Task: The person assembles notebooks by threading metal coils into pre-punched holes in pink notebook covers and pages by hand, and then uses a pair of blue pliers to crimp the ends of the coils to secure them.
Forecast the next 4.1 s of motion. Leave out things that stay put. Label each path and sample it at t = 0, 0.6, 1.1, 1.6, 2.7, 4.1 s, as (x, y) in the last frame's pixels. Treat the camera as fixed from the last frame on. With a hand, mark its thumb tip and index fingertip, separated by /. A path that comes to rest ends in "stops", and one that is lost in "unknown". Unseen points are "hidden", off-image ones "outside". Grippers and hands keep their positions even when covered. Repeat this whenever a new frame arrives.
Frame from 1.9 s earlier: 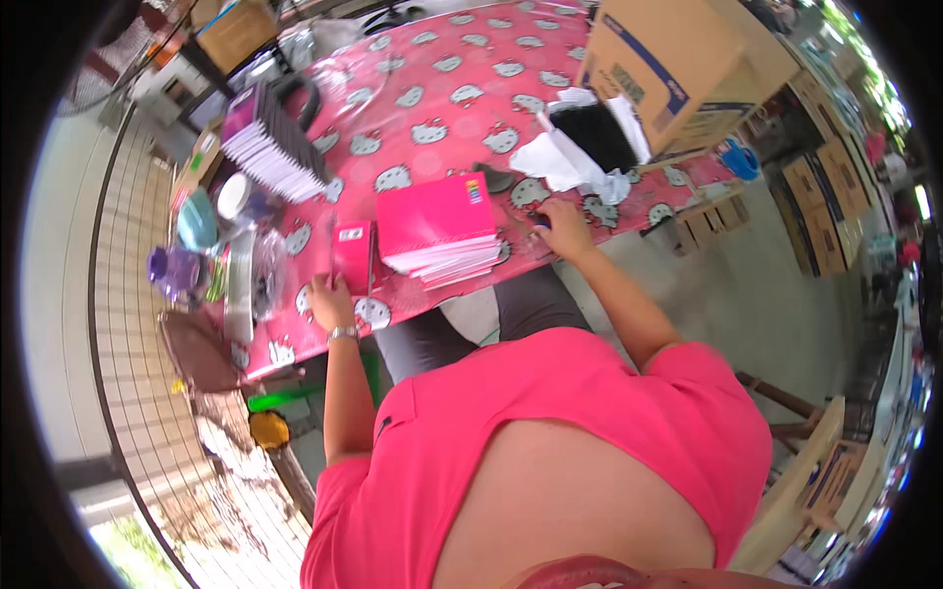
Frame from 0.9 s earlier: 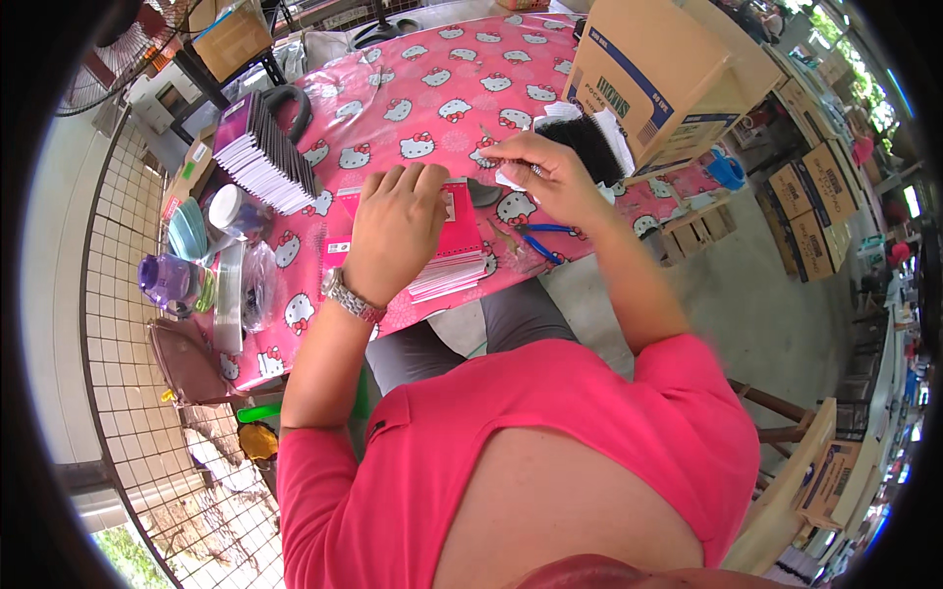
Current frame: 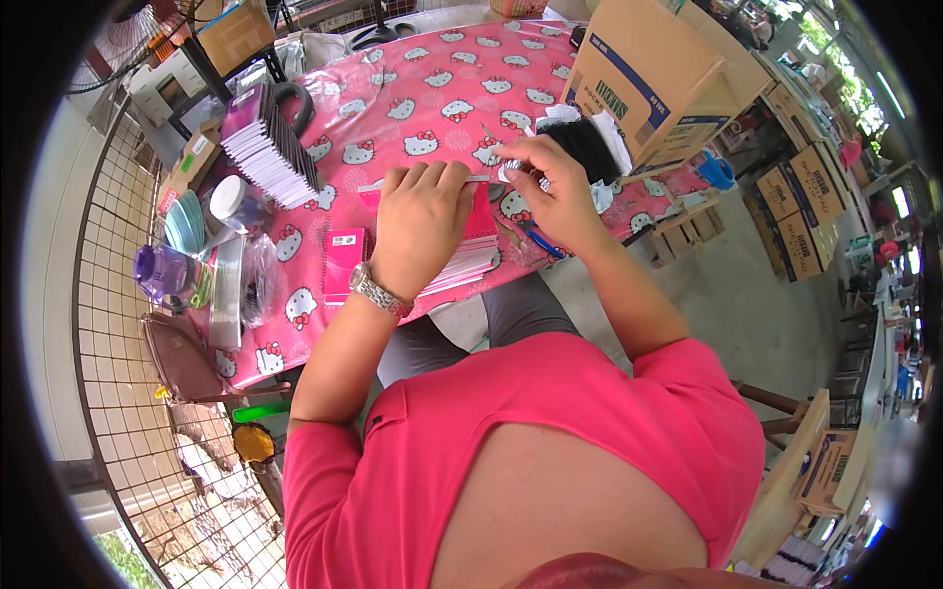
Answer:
gray rubber pad: (497, 193) (497, 193) (497, 193) hidden (494, 166) (490, 189)
pink notebook: (427, 196) (427, 198) (427, 205) (424, 208) (443, 203) (436, 176)
black spiral coil: (516, 175) (501, 182) (501, 189) (514, 210) (489, 194) (439, 143)
left hand: (466, 189)/(461, 180) (467, 191)/(467, 181) (479, 201)/(478, 183) (478, 212)/(470, 190) (474, 207)/(451, 176) (397, 172)/(391, 180)
right hand: (509, 180)/(496, 161) (483, 199)/(486, 172) (502, 193)/(489, 158) (456, 190)/(459, 169) (524, 171)/(474, 157) (509, 250)/(519, 215)

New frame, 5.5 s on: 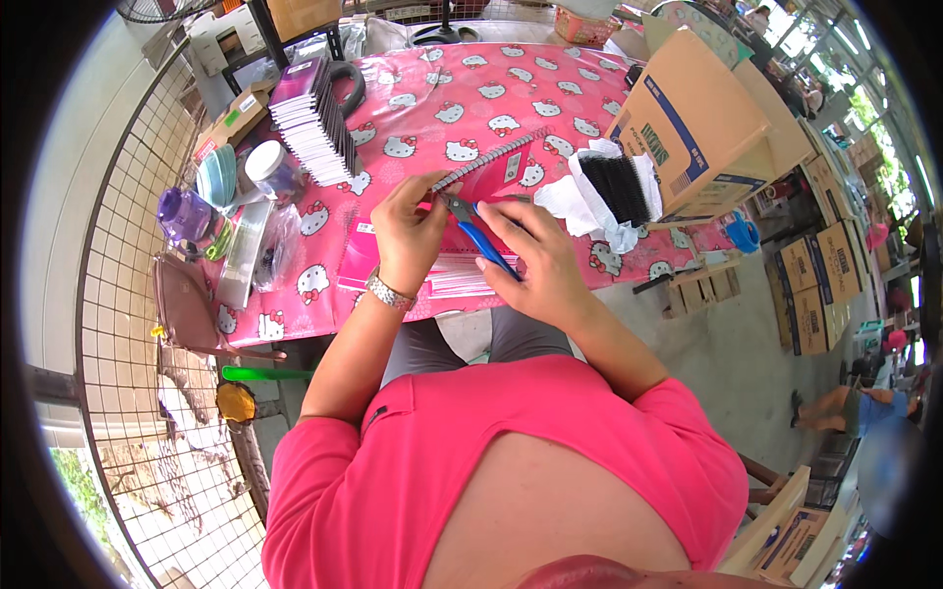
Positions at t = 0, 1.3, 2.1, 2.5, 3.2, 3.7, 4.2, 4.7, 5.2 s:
blue-handled pliers: (474, 231) (547, 261) stops
gray rubber pad: (522, 210) (522, 210) (522, 210) (522, 210) (522, 210) (508, 204) (501, 201) (516, 187) (512, 193)
pink notebook: (483, 175) (388, 229) stops
pink notebook: (454, 240) (477, 220) (475, 200) (473, 195) (469, 201) (466, 202) (459, 208) (479, 220) (493, 215)
black spiral coil: (486, 159) (359, 237) (359, 237) (359, 237) (359, 237) (359, 237) hidden hidden hidden
black spiral coil: hidden hidden (611, 153) (552, 182) (533, 200) (530, 200) (529, 225) (546, 219) (514, 216)
left hand: (436, 193)/(443, 171) (469, 265)/(481, 242) (491, 205)/(492, 192) (494, 200)/(492, 189) (494, 204)/(490, 194) (503, 216)/(506, 197) (494, 218)/(487, 213) (466, 216)/(452, 195) (505, 227)/(482, 194)
right hand: (485, 260)/(487, 196) (598, 186)/(606, 179) (603, 158)/(609, 159) (542, 191)/(529, 175) (522, 198)/(520, 193) (526, 213)/(532, 185) (487, 227)/(504, 210) (532, 174)/(493, 164) (526, 210)/(501, 184)

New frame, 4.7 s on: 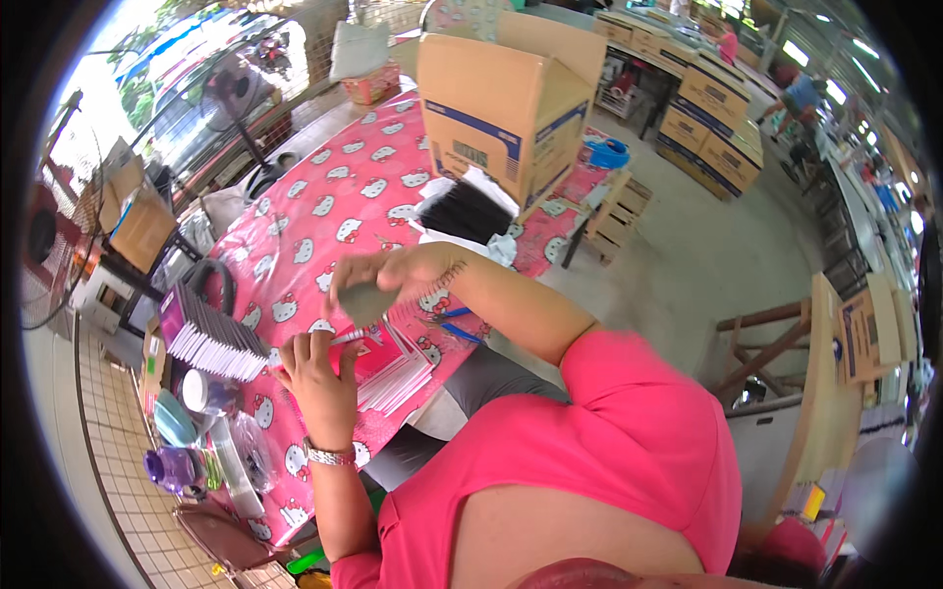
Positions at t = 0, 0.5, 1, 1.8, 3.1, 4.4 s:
blue-handled pliers: (451, 322) (451, 322) (451, 322) (471, 320) (389, 295) (424, 349)
gray rubber pad: (365, 302) (369, 306) (345, 295) hidden hidden (394, 310)
pink notebook: (351, 353) (348, 353) (327, 379) (320, 336) (282, 347) (272, 426)
black spiral coil: (410, 306) (384, 322) (360, 321) (343, 286) (266, 333) hidden
left hand: (353, 345)/(330, 337) (385, 334)/(350, 321) (361, 335)/(329, 325) (330, 314)/(318, 311) (274, 365)/(274, 366) (388, 373)/(386, 358)
right hand: (364, 289)/(336, 297) (386, 313)/(358, 304) (368, 291)/(335, 289) (410, 304)/(413, 289) (393, 311)/(383, 282) (448, 184)/(434, 191)

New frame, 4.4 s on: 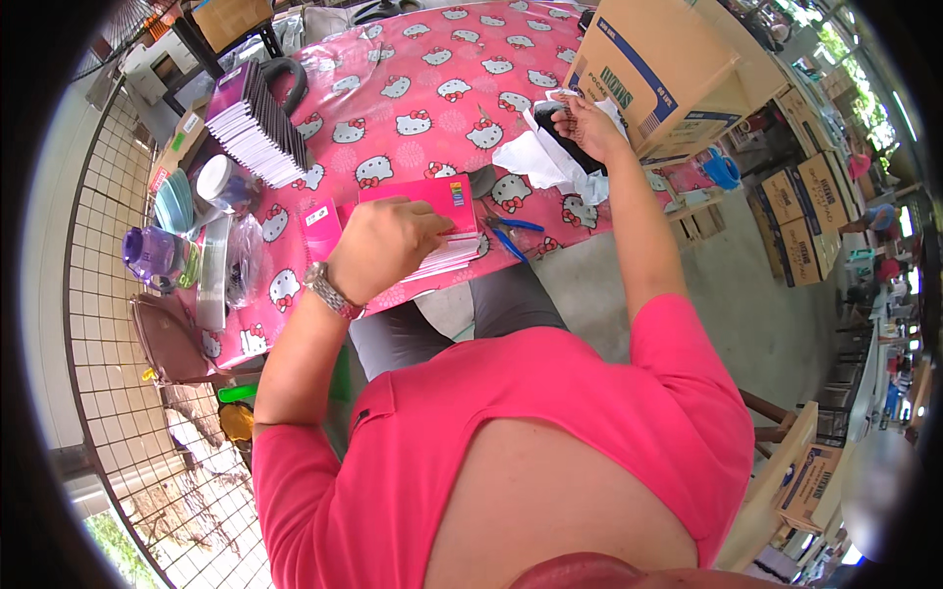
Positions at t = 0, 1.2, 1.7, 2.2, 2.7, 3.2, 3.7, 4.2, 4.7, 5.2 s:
blue-handled pliers: (505, 231) (505, 231) (505, 231) (505, 231) (505, 231) (505, 231) (505, 231) (505, 231) (476, 217) (444, 202)
gray rubber pad: (482, 181) hidden hidden (444, 142) (479, 156) (470, 147) (433, 139) (440, 123) (482, 173) (482, 173)
pink notebook: (424, 208) (412, 185) (408, 191) (403, 201) (425, 199) (431, 201) (426, 192) (430, 180) (421, 161) (426, 158)
black spiral coil: (566, 115) (477, 172) (473, 182) (495, 196) (500, 196) (472, 173) (455, 166) (448, 150) (419, 133) (425, 131)
left hand: (441, 242)/(446, 226) (446, 180)/(442, 170) (450, 196)/(449, 179) (423, 193)/(402, 174) (455, 197)/(432, 169) (437, 183)/(418, 158) (411, 175)/(399, 152) (402, 171)/(390, 161) (390, 166)/(380, 163) (394, 161)/(392, 157)
right hand: (572, 98)/(554, 98) (465, 192)/(471, 164) (476, 183)/(468, 159) (446, 150)/(441, 135) (535, 165)/(478, 141) (518, 163)/(456, 137) (447, 158)/(416, 139) (476, 114)/(422, 105) (480, 226)/(485, 196) (438, 206)/(441, 159)

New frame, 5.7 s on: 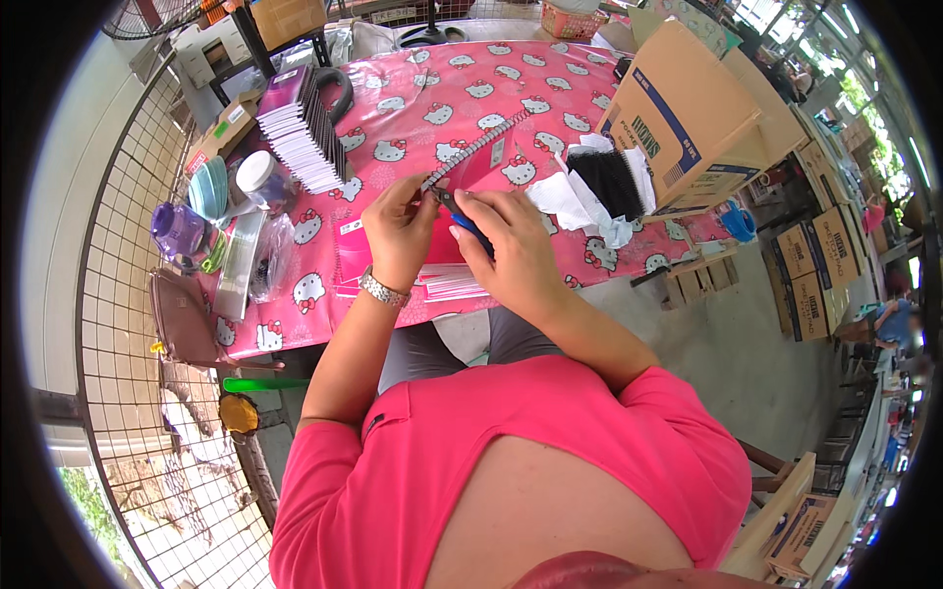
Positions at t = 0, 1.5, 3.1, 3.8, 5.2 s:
blue-handled pliers: (463, 221) (541, 267) stops
pink notebook: (471, 165) (336, 251) hidden hidden hidden
pink notebook: (445, 246) (445, 246) (445, 246) (445, 246) (461, 209)
stack of spiral-bound pink notebooks: (348, 275) (345, 287) (449, 184) (318, 264) (354, 253)
black spiral coil: (474, 147) (362, 245) hidden hidden hidden
left hand: (433, 192)/(431, 173) (324, 262)/(332, 259) (461, 180)/(420, 146) (315, 235)/(306, 257) (446, 184)/(435, 174)
right hand: (458, 232)/(461, 200) (362, 323)/(370, 278) (493, 216)/(504, 117) (615, 162)/(618, 164) (458, 260)/(474, 219)

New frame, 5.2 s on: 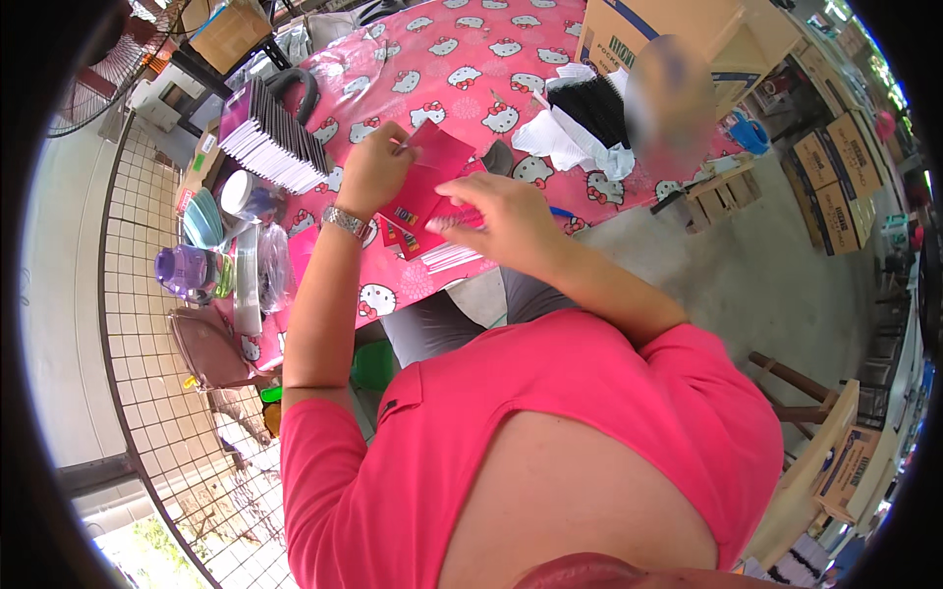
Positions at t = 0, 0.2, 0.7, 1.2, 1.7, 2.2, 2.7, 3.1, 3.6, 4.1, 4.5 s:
gray rubber pad: (498, 158) (498, 158) (498, 158) (498, 158) (498, 158) (498, 158) (498, 158) (498, 161) (508, 148) (479, 151) (465, 144)
pink notebook: (424, 177) (423, 150) (445, 173) (436, 181) (433, 185) (432, 189) (429, 191) (432, 190) (443, 194) stops
black spiral coil: (457, 221) (420, 226) (508, 188) (523, 155) (512, 168) (515, 173) (508, 177) (534, 174) (512, 180) (472, 173) (466, 168)
left hand: (416, 151)/(404, 143) (403, 128)/(393, 127) (461, 188)/(467, 153) (466, 179)/(471, 160) (469, 181)/(466, 166) (475, 181)/(465, 173) (476, 187)/(479, 164) (472, 191)/(465, 175) (477, 189)/(445, 169) (452, 187)/(433, 164) (445, 182)/(421, 163)
right hand: (437, 229)/(445, 182) (416, 234)/(422, 173) (490, 192)/(501, 155) (524, 158)/(504, 140) (513, 172)/(499, 153) (514, 179)/(501, 164) (509, 180)/(507, 157) (490, 140)/(488, 128) (509, 143)/(473, 139) (497, 161)/(460, 151) (488, 142)/(449, 140)

